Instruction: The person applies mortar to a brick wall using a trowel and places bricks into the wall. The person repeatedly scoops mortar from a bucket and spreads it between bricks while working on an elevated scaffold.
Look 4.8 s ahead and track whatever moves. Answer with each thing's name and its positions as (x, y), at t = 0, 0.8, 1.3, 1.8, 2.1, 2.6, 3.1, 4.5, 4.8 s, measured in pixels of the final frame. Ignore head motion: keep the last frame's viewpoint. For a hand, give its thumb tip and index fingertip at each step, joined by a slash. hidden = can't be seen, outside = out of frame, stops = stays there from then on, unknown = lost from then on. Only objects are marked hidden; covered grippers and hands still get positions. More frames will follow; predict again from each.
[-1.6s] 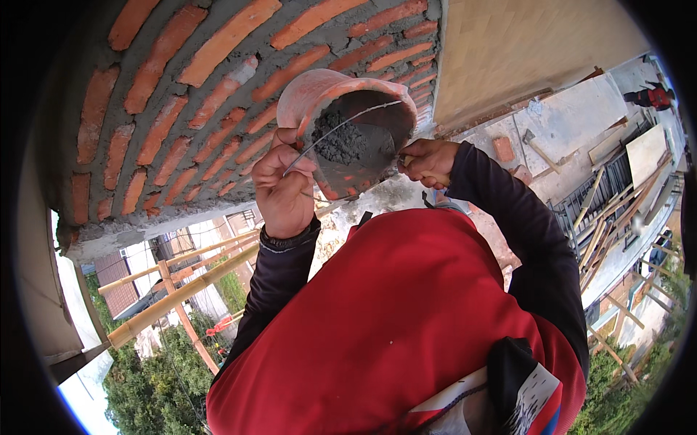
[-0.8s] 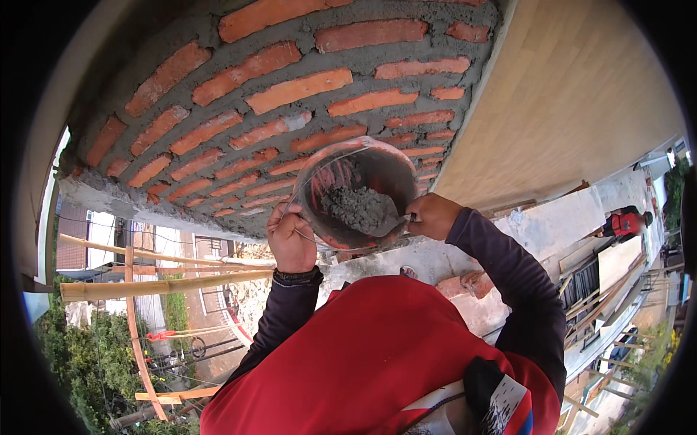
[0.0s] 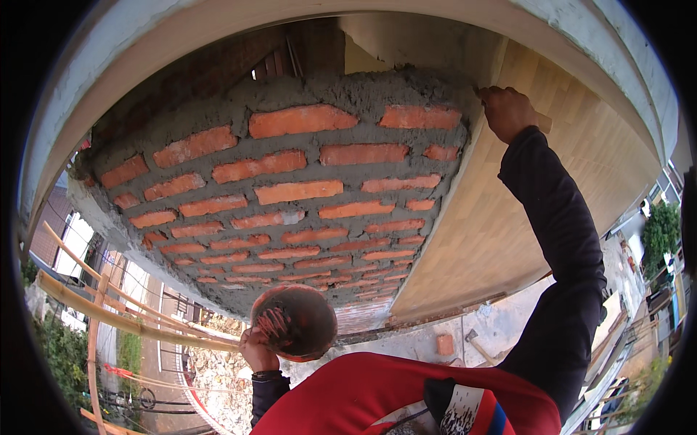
pink mortar bucket with wire handle: (294, 323) (319, 295) (327, 292) (318, 296) (321, 300) (321, 292) (322, 293) (260, 332) (261, 345)
steel trowel with wooden handle: (477, 92) (373, 279) (343, 295) (345, 306) (348, 307) (339, 315) (347, 319) (371, 77) (370, 67)
left hand: (258, 329)/(257, 334) (292, 307)/(294, 298) (285, 309)/(287, 306) (276, 311)/(277, 306) (277, 312)/(278, 309) (282, 310)/(285, 308) (296, 319)/(303, 318) (235, 338)/(235, 344) (235, 352)/(237, 355)
right hand: (492, 102)/(486, 95) (395, 307)/(393, 295) (362, 324)/(359, 314) (360, 323)/(352, 310) (361, 326)/(352, 314) (360, 327)/(353, 313) (353, 325)/(351, 321) (419, 116)/(411, 112) (418, 99)/(408, 82)

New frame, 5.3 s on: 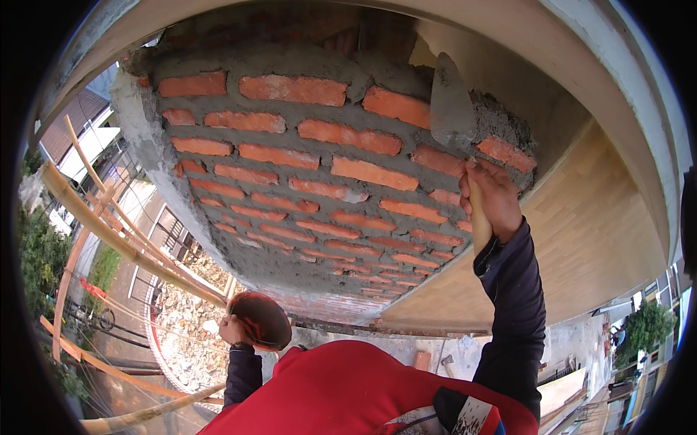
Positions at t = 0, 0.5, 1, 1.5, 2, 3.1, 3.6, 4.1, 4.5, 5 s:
pink mortar bucket with wire handle: (260, 321) (263, 324) (265, 332) (263, 340) (273, 346) (293, 420) outside outside stops
steel trowel with wooden handle: (455, 120) (498, 149) (452, 179) (460, 207) (436, 168) (393, 250) (379, 288) (368, 315) (368, 341) (375, 348)
pink mortar bucket with wire handle: hidden hidden hidden hidden hidden (260, 362) (260, 362) (260, 362) (260, 362) (272, 351)
left hand: (233, 317)/(234, 320) (233, 320)/(236, 318) (238, 326)/(239, 324) (237, 338)/(235, 342) (253, 353)/(252, 354) outside outside (283, 414)/(272, 420) (254, 362)/(253, 377) (270, 350)/(276, 357)
right hand: (469, 165)/(458, 170) (494, 190)/(489, 197) (445, 217)/(442, 220) (453, 246)/(453, 245) (439, 209)/(442, 204) (402, 263)/(403, 265) (395, 313)/(403, 312) (384, 323)/(390, 323) (383, 352)/(387, 353) (389, 357)/(392, 358)

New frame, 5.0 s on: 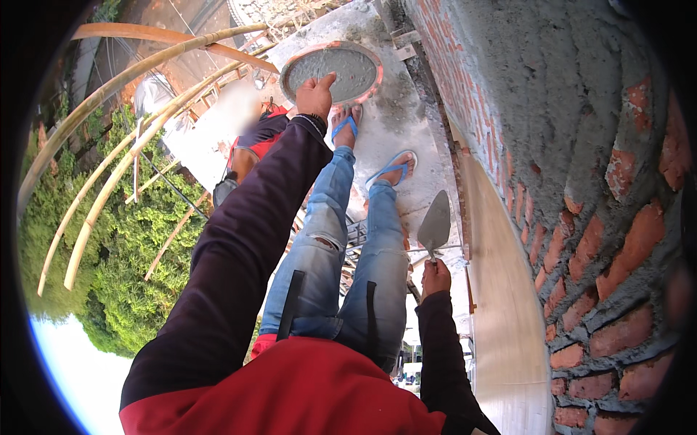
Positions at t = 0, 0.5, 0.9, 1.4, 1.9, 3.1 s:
steel trowel with wooden handle: (435, 227) (395, 122) (425, 116) (389, 104) (377, 99) (389, 118)
pink mortar bucket with wire handle: (332, 75) (373, 89) stops
left hand: (330, 76)/(326, 92) (353, 82)/(349, 92) (329, 179)/(319, 164) (341, 249)/(322, 217) (343, 242)/(323, 212) (339, 222)/(321, 196)
right hand: (426, 260)/(426, 264) (400, 151)/(404, 152) (424, 143)/(434, 143) (397, 128)/(405, 127) (391, 124)/(401, 120) (407, 149)/(414, 139)

